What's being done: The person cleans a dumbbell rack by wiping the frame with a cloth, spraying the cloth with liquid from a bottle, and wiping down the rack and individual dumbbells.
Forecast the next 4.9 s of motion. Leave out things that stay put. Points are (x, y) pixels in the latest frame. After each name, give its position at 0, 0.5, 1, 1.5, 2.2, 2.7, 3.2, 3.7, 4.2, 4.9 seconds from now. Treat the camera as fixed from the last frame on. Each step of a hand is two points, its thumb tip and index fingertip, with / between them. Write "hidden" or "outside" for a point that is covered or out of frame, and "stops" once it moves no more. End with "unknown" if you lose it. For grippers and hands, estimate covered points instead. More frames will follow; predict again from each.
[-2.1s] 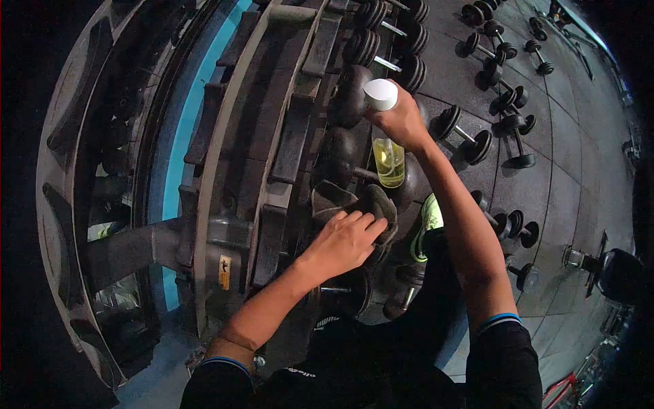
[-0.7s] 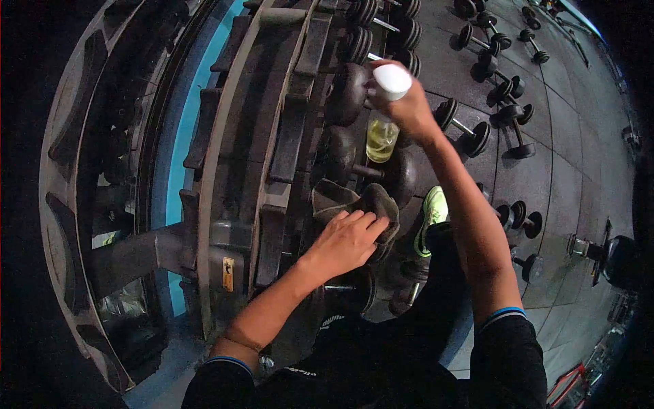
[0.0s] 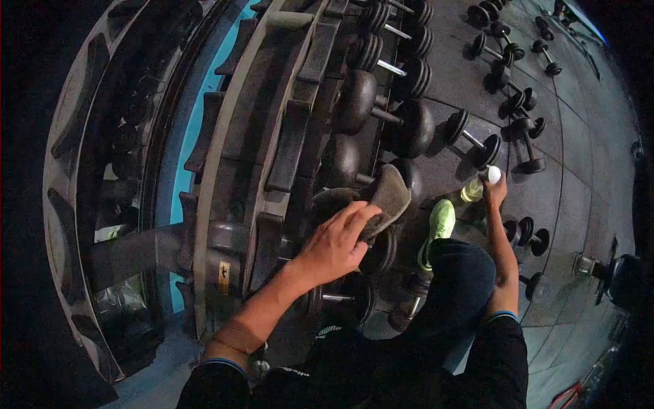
dark grey cloth: (373, 202) (362, 205) (349, 245) (318, 159) (286, 188) (300, 156) (329, 147) (329, 155) (330, 133) (330, 144)
left hand: (361, 240)/(375, 209) (345, 231)/(355, 191) (352, 254)/(362, 219) (278, 152)/(260, 148) (241, 200)/(229, 179) (240, 201)/(234, 176) (263, 202)/(238, 175) (264, 197)/(239, 173) (269, 197)/(242, 173) (276, 196)/(248, 171)
right hand: (483, 175)/(498, 168) (471, 166)/(489, 139) (379, 207)/(367, 187) (356, 131)/(377, 112) (284, 208)/(285, 163) (300, 125)/(300, 103) (324, 126)/(323, 105) (327, 132)/(316, 120) (341, 115)/(336, 98) (323, 137)/(329, 118)

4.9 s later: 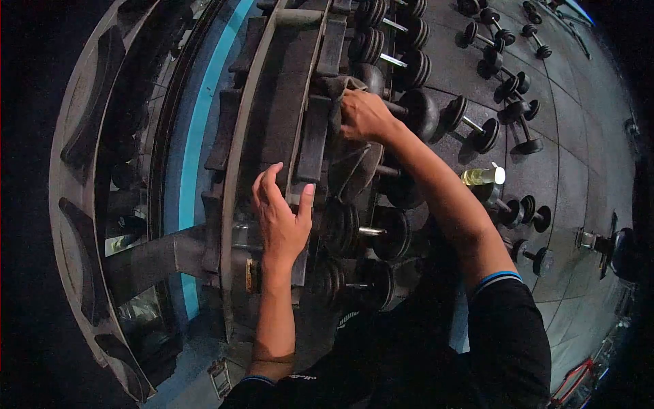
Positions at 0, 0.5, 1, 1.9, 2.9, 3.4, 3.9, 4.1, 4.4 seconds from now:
dark grey cloth: (349, 135) (351, 143) (350, 143) (349, 141) (355, 152) (331, 106) (336, 149) (336, 142) (335, 133)
left hand: (309, 188)/(279, 165) (311, 189)/(283, 165) (309, 189)/(280, 168) (305, 190)/(279, 169) (312, 194)/(284, 170) (311, 193)/(282, 170) (313, 245)/(279, 215) (308, 258)/(277, 231) (294, 252)/(276, 231)
right hand: (342, 129)/(346, 110) (354, 122)/(345, 111) (353, 119)/(339, 111) (350, 118)/(347, 113) (359, 125)/(350, 119) (295, 115)/(312, 101) (303, 175)/(311, 168) (298, 172)/(308, 155) (298, 173)/(302, 138)

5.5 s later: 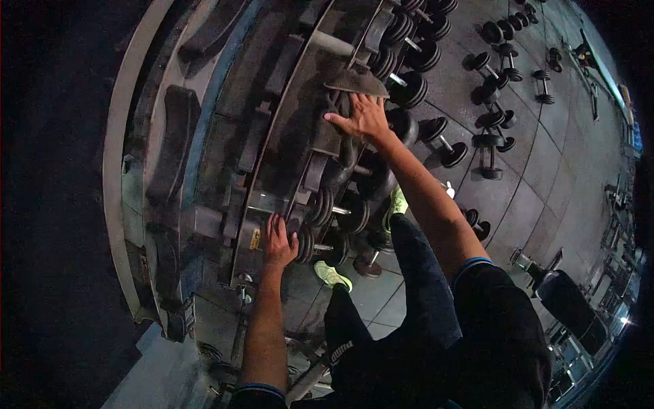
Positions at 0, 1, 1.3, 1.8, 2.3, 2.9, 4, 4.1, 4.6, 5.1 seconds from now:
dark grey cloth: (352, 107) (348, 118) (345, 113) (338, 128) (463, 224) (477, 276) (480, 297) (479, 290) (360, 282) (367, 278)
left hand: (294, 233)/(281, 217) (293, 233)/(282, 216) (293, 234)/(281, 216) (295, 234)/(281, 216) (339, 315)/(324, 302) outside/(332, 402) (479, 315)/(475, 301) (468, 306)/(457, 299) (375, 292)/(357, 301) (381, 286)/(370, 299)
right hand: (327, 118)/(353, 83) (348, 79)/(366, 71) (346, 80)/(358, 83) (344, 121)/(345, 124) (472, 230)/(473, 222) (492, 283)/(494, 281) (491, 301)/(487, 288) (495, 271)/(490, 260) (472, 221)/(475, 217) (438, 190)/(450, 182)

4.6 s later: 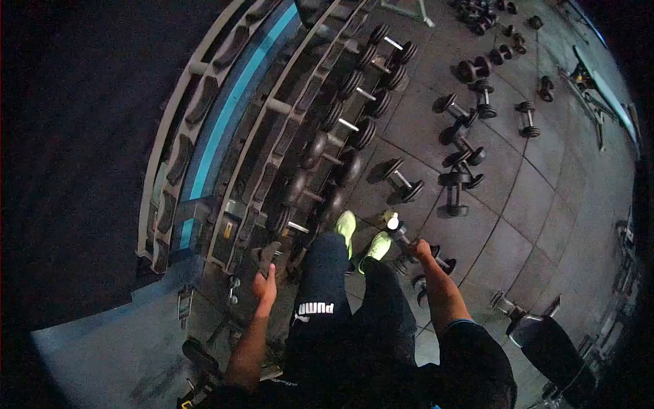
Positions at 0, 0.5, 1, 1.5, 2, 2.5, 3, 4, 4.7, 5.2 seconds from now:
spray bottle with white top and yellow liquid: (389, 220) (388, 212) (390, 218) (350, 167) (280, 129) (355, 93) (357, 93) (343, 111) (314, 98) (305, 110)
dark grey cloth: (268, 258) (289, 268) (291, 253) (303, 222) (289, 170) (326, 145) (361, 221) (345, 212) (337, 226) (335, 231)
left hand: (273, 265)/(267, 274) (296, 275)/(288, 285) (294, 262)/(283, 257) (324, 211)/(302, 175) (310, 155)/(289, 129) (342, 134)/(325, 135) (357, 202)/(351, 214) (344, 192)/(343, 203) (338, 210)/(336, 219) (336, 209)/(336, 219)
right hand: (409, 246)/(415, 244) (382, 218)/(398, 213) (393, 223)/(403, 220) (361, 185)/(368, 158) (254, 131)/(270, 94) (335, 73)/(340, 58) (325, 82)/(331, 79) (322, 97)/(326, 85) (289, 83)/(295, 78) (284, 84)/(281, 86)

